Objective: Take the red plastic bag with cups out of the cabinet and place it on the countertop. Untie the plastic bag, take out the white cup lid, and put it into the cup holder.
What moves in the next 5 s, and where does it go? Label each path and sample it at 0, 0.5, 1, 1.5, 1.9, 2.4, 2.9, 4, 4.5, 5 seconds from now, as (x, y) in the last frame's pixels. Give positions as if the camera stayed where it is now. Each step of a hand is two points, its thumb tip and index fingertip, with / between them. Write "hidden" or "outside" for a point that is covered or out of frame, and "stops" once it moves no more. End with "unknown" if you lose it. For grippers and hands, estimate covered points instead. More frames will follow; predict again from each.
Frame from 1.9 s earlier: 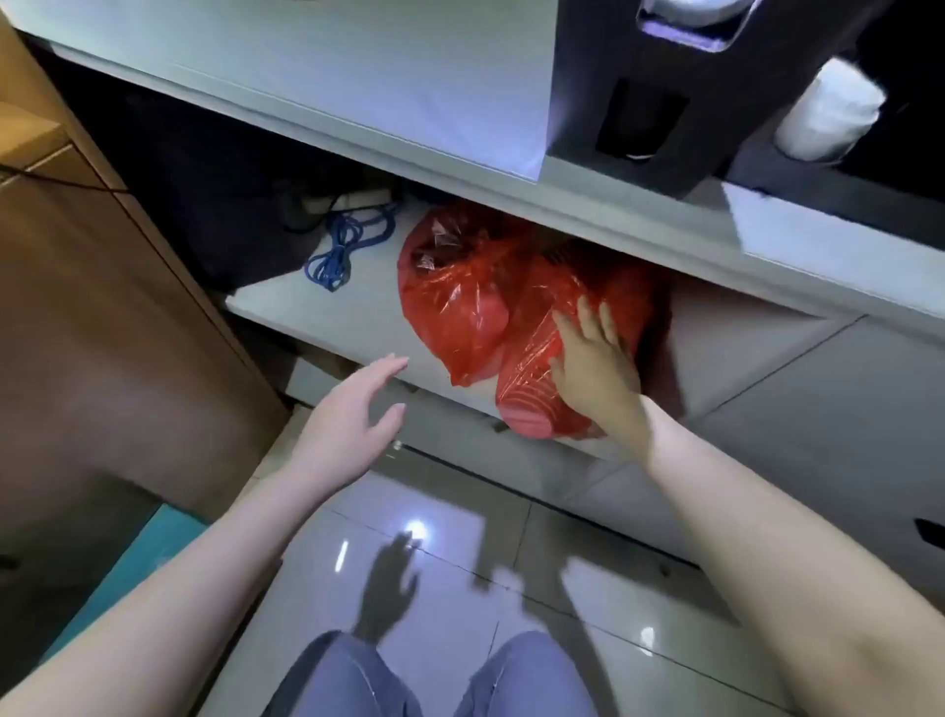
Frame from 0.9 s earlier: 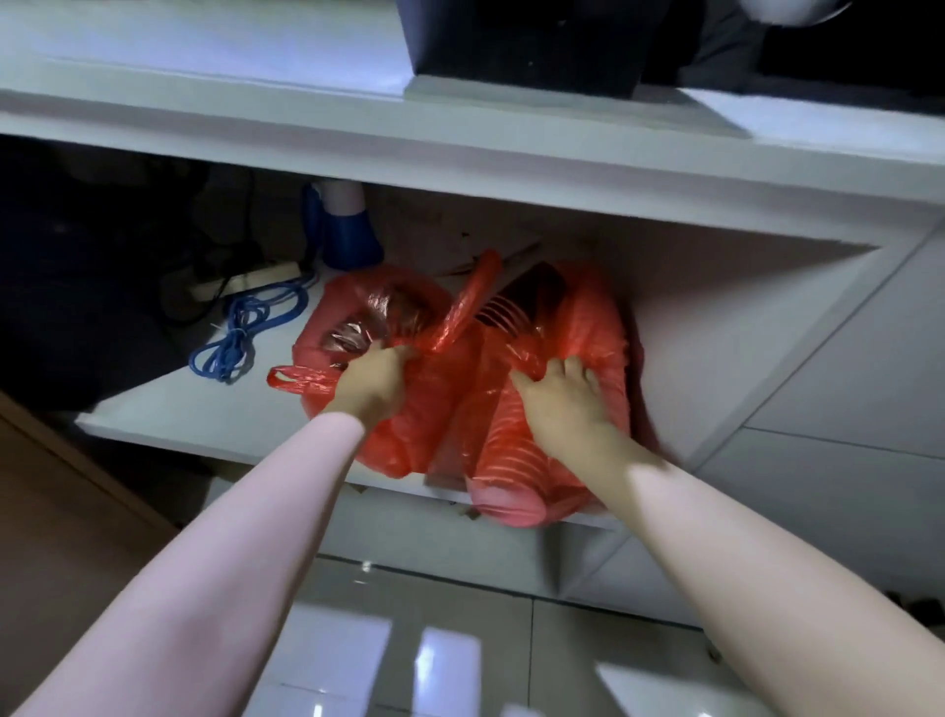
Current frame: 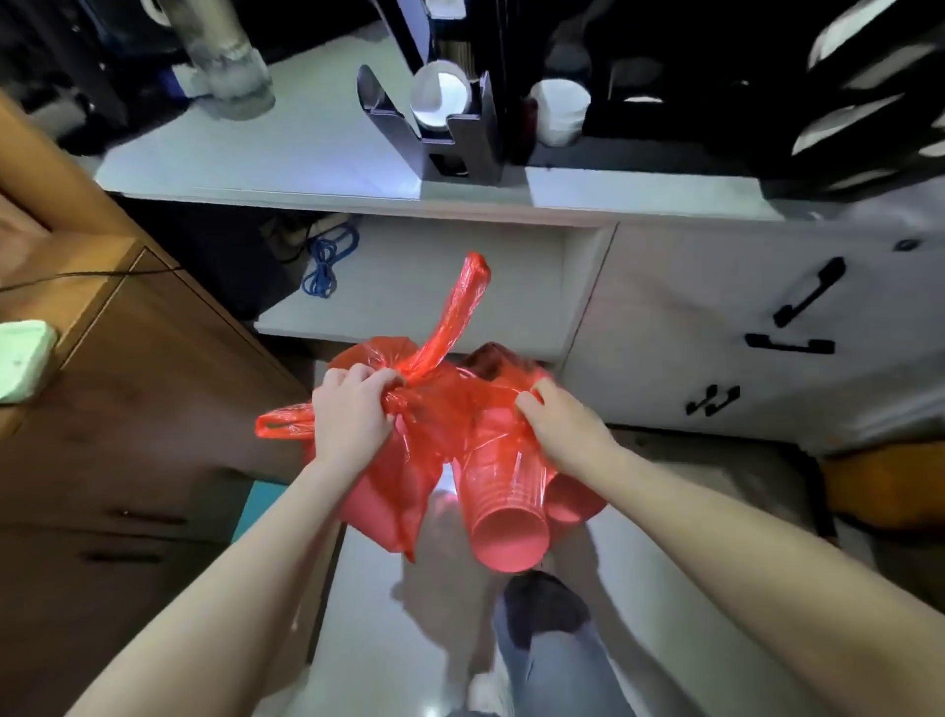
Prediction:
red plastic bag of paper cups: (517, 458) outside hidden outside outside outside outside outside outside outside
red plastic bag of cup lids: (391, 444) (703, 518) outside outside outside outside outside stops
left hand: (392, 407)/(399, 382) (757, 491)/(803, 472) unknown
right hand: (522, 414)/(524, 411) outside unknown

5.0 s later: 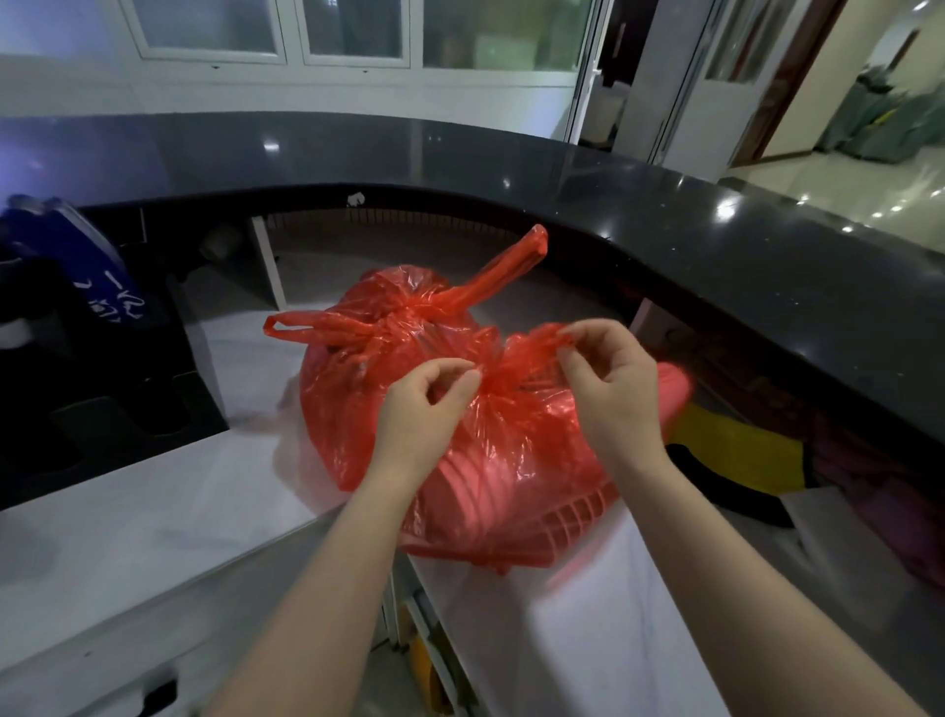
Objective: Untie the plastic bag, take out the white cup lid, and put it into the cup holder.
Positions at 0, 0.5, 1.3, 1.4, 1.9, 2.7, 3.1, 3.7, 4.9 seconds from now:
red plastic bag of paper cups: (529, 451) (524, 445) (547, 442) (545, 439) (539, 447) (537, 456) (551, 454) (567, 455) (571, 443)
left hand: (474, 378)/(478, 365) (427, 350)/(401, 325) (469, 500)/(400, 379) (462, 502)/(398, 388) (409, 536)/(412, 518) (442, 541)/(408, 425) (407, 530)/(415, 440) (433, 408)/(456, 428) (366, 342)/(380, 330)
right hand: (563, 344)/(563, 331) (572, 364)/(564, 355) (549, 492)/(562, 414) (565, 516)/(556, 447) (564, 518)/(564, 487) (541, 510)/(530, 505) (631, 497)/(638, 524) (647, 449)/(662, 429) (473, 350)/(456, 320)

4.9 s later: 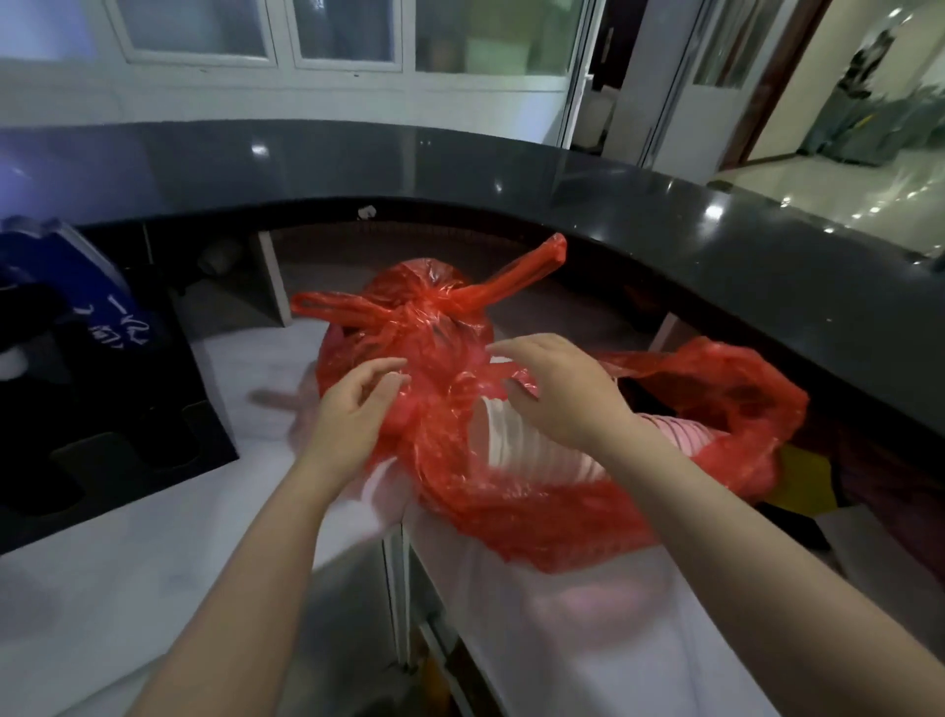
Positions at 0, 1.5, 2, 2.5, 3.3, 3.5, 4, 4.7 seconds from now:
red plastic bag of cup lids: (406, 347) (397, 343) (386, 301) (391, 332) (386, 347) (383, 339) (377, 333) (395, 349)
left hand: (395, 371)/(408, 357) (385, 313)/(386, 299) (327, 301)/(297, 232) (348, 326)/(356, 310) (298, 344)/(319, 347) (286, 364)/(299, 373) (314, 339)/(344, 307) (352, 412)/(351, 328)
right hand: (507, 377)/(487, 345) (466, 313)/(459, 303) (492, 254)/(486, 208) (454, 323)/(455, 320) (485, 344)/(476, 333) (470, 321)/(503, 293) (465, 322)/(461, 296) (477, 382)/(455, 311)

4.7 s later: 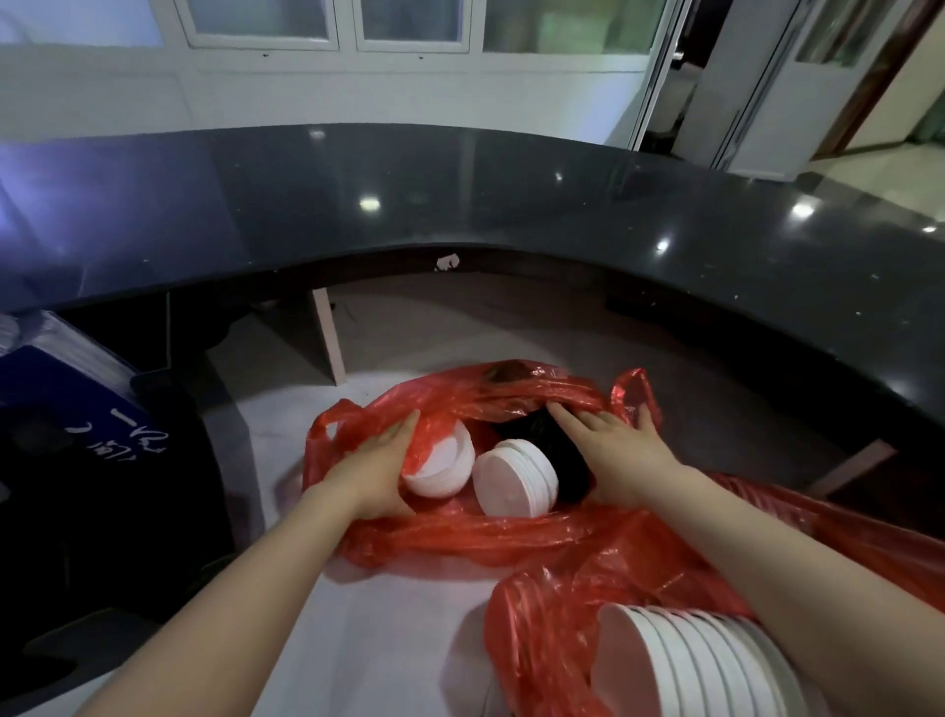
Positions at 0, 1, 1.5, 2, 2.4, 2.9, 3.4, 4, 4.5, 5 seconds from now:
red plastic bag of cup lids: (480, 466) (463, 485) stops
stack of white cup lids: (515, 479) (518, 479) (534, 461) (532, 417) (514, 366) (475, 396) (421, 422) (46, 577) outside outside
stack of white cup lids: (440, 460) (437, 467) (451, 470) (465, 475) (434, 413) (412, 417) (345, 430) (32, 631) outside outside
left hand: (413, 520)/(416, 403) (426, 474)/(414, 507) (424, 466)/(413, 471) (442, 458)/(452, 454) (407, 391)/(424, 381) (402, 372)/(414, 359) (356, 453)/(312, 382) outside outside unknown
right hand: (577, 493)/(551, 394) (564, 472)/(542, 452) (571, 454)/(547, 405) (562, 428)/(538, 351) (538, 405)/(519, 315) (497, 424)/(476, 337) (413, 414)/(402, 372) (126, 532)/(68, 526) outside outside

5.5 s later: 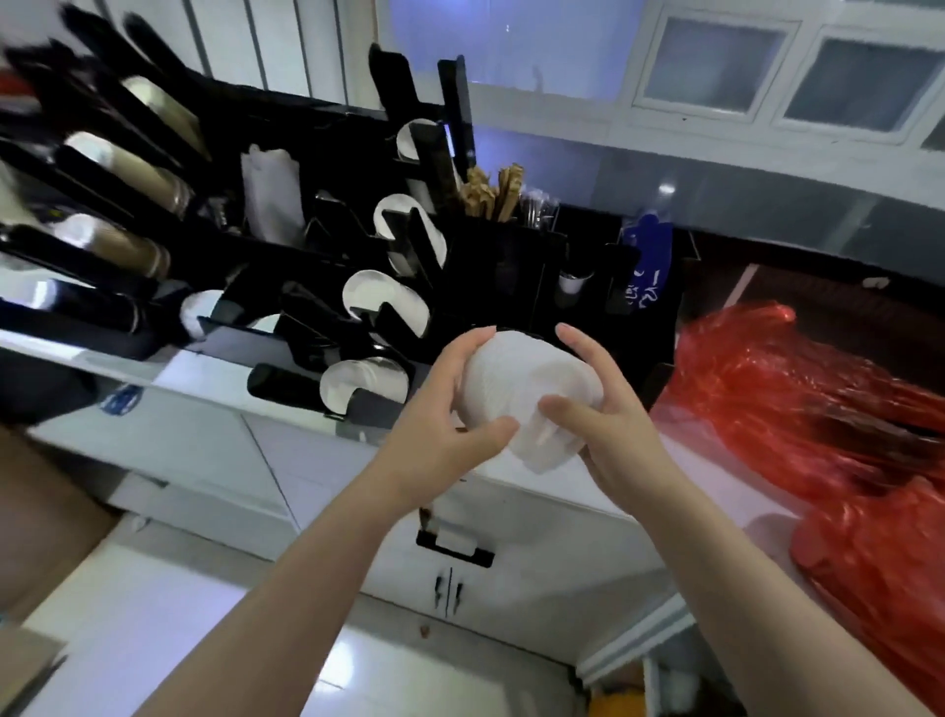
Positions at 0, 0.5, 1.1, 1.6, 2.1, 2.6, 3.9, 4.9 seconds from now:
stack of white cup lids: (543, 407) (29, 374) outside (22, 222) (105, 225) (147, 243) (165, 265) (122, 263)
stack of white cup lids: (499, 380) (19, 311) outside (25, 253) (103, 256) (149, 270) (170, 296) (111, 293)
left hand: (517, 420)/(502, 327) (25, 384)/(54, 277) outside (72, 270)/(62, 221) (142, 280)/(135, 236) (171, 302)/(158, 257) (180, 317)/(164, 273) (115, 374)/(136, 318)
right hand: (538, 401)/(549, 329) (93, 355)/(123, 281) outside (87, 267)/(86, 215) (135, 275)/(169, 216) (180, 290)/(194, 230) (203, 308)/(200, 276) (140, 366)/(158, 329)

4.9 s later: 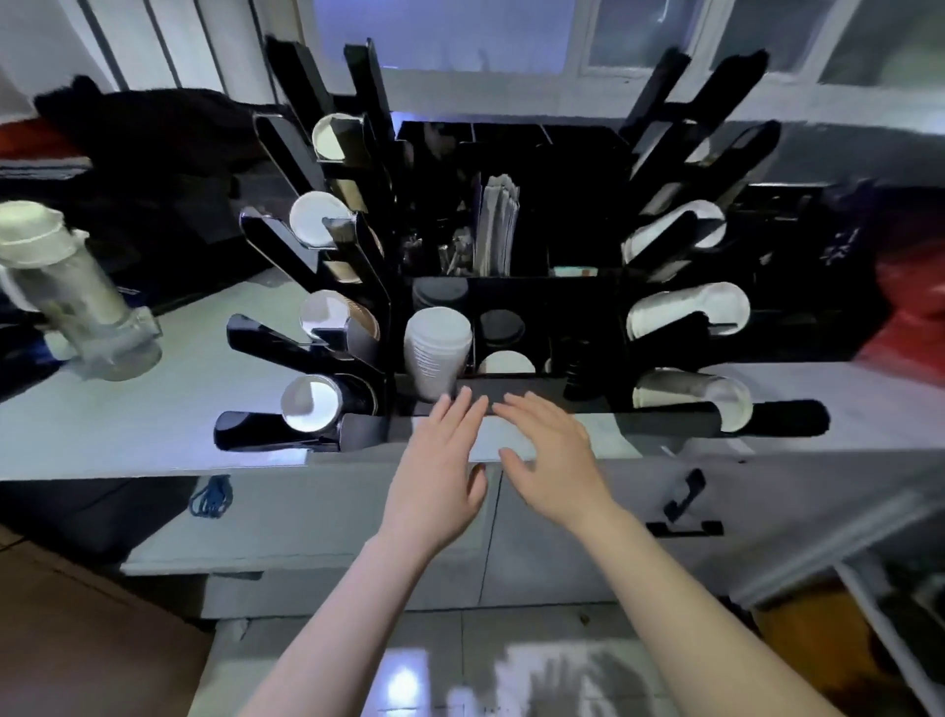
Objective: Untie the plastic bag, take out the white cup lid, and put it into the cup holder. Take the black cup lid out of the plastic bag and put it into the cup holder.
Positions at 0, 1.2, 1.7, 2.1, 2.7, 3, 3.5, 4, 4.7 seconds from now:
red plastic bag of cup lids: (904, 310) (904, 310) (904, 310) (904, 310) outside outside outside stops
left hand: (481, 463)/(480, 394) outside outside outside outside outside outside outside outside
right hand: (501, 446)/(492, 400) outside outside outside outside outside outside outside outside

